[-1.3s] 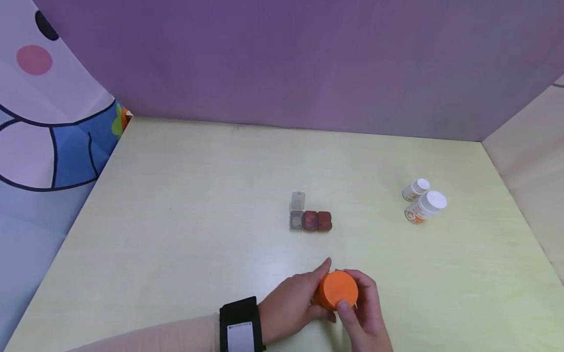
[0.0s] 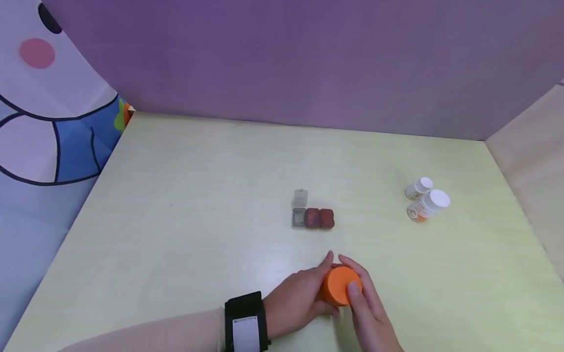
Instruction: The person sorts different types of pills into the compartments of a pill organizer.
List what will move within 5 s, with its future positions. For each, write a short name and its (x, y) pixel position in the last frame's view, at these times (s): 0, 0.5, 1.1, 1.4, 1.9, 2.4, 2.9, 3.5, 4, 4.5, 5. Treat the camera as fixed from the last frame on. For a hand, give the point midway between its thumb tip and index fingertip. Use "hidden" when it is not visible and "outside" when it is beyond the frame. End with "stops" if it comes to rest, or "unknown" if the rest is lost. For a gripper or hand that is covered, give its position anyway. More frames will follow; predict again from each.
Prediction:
right hand: (336, 262) (343, 273) (342, 265) stops

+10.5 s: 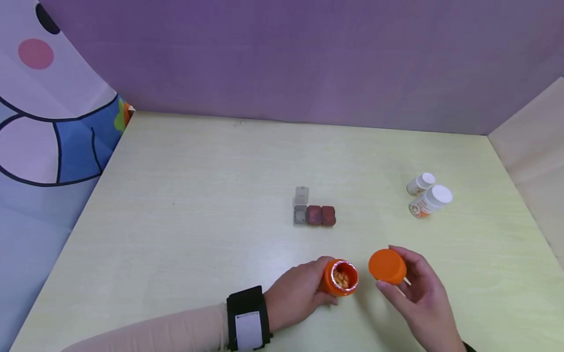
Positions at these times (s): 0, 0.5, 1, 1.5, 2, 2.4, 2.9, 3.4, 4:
orange bottle cap: (387, 266) (379, 281) (379, 286) stops
left hand: (332, 279) (332, 278) (331, 279) (331, 278) (332, 277) (327, 273) (326, 272) (293, 214) (294, 214)
right hand: (372, 261) (362, 277) (361, 280) (358, 267) (337, 268) (328, 266) stops

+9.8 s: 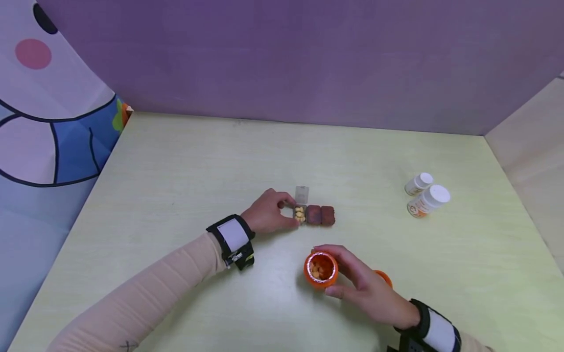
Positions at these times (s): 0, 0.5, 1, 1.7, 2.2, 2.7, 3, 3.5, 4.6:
orange bottle cap: (383, 279) (383, 279) (383, 279) (383, 279) (383, 279) (383, 279) (383, 279) (377, 285) (370, 267)
left hand: (293, 215) (293, 214) (287, 208) (309, 236) (321, 260) (323, 270) stops
right hand: (315, 263) (318, 266) (317, 267) (320, 262) (320, 261) (338, 262) (363, 270) (365, 280) (363, 265)

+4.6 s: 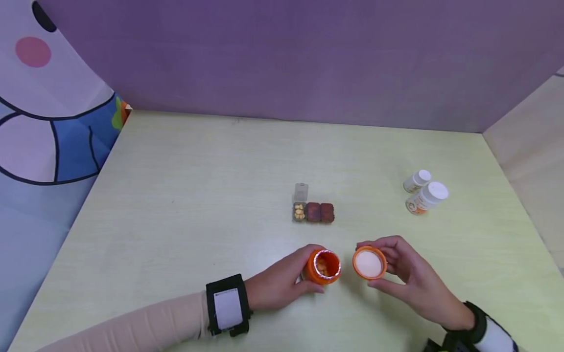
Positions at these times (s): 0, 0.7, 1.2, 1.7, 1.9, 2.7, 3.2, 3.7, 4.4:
orange pill bottle: (321, 268) (322, 268) (318, 268) (311, 272) stops
orange bottle cap: (369, 262) (352, 262) (337, 264) (329, 265) stops
right hand: (363, 261) (342, 258) (329, 258) (317, 264) (316, 264) (327, 253) (321, 259) (326, 251) (322, 252)

